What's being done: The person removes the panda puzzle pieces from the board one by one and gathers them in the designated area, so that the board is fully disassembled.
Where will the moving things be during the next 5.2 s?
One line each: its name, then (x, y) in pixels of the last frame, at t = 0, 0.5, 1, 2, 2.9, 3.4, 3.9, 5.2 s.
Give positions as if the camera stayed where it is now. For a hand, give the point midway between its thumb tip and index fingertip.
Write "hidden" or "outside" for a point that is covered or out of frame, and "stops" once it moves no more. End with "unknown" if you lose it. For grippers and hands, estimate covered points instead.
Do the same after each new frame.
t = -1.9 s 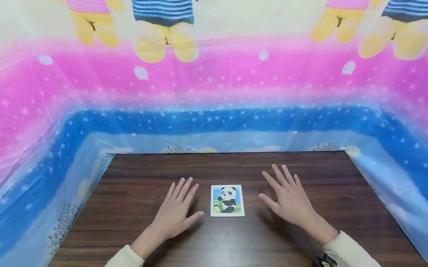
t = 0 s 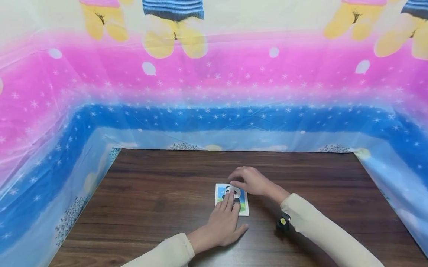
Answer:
blue sky corner puzzle piece: (222, 190) (222, 190) (221, 190) (221, 190) (221, 188) (223, 187) (226, 187) (227, 178)
right hand: (225, 179) (217, 183) (216, 185) (215, 183) (218, 183) (219, 182) (220, 185) (225, 175)

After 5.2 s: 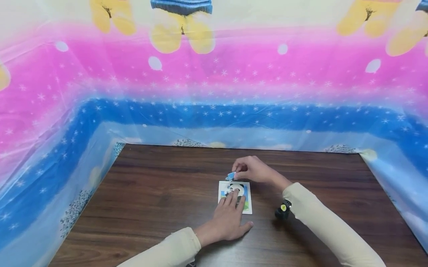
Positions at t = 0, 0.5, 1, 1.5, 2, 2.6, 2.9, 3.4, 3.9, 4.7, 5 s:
blue sky corner puzzle piece: (231, 177) (258, 183) (269, 191) stops
right hand: (229, 173) (249, 175) (260, 183) (259, 183) (258, 174) (238, 172) (231, 175) (226, 181) stops

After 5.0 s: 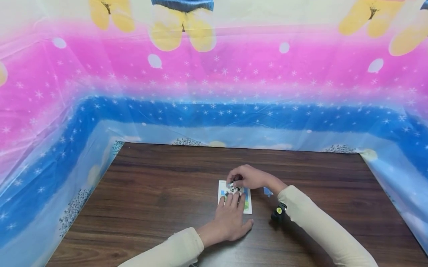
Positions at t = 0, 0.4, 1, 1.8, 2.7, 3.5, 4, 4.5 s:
panda face puzzle piece: (233, 186) (233, 187) (235, 187) (236, 187) (234, 186) (245, 179) (275, 183) (285, 191)
right hand: (225, 181) (225, 182) (226, 181) (228, 181) (226, 181) (238, 173) (265, 175) (276, 184)

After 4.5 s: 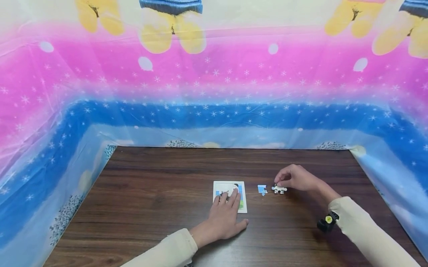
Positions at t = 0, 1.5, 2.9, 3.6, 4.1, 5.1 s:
right hand: (269, 182) (231, 180) (231, 181) (230, 183) (229, 184) (238, 177)

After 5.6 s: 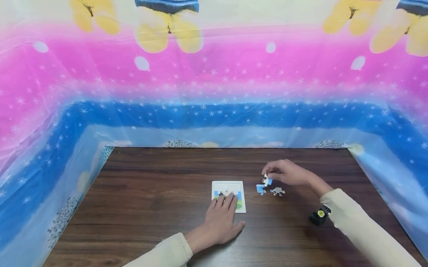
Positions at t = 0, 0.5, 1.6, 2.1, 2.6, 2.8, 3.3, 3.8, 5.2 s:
panda ear corner puzzle piece: (267, 181) (292, 185) (295, 190) stops
right hand: (258, 173) (281, 177) (277, 171) (246, 169) (228, 175) (222, 178) (213, 186) stops

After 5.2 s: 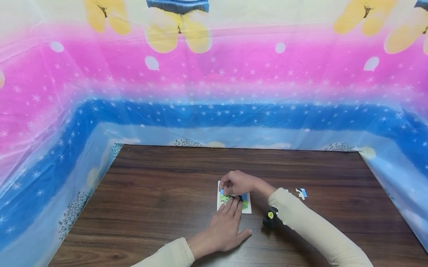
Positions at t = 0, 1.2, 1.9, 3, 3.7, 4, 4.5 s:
blue-green bamboo puzzle piece: (223, 194) (226, 192) (246, 189) (271, 206) stops
right hand: (218, 189) (220, 185) (238, 183) (261, 199) (246, 188) (237, 186) (228, 186)

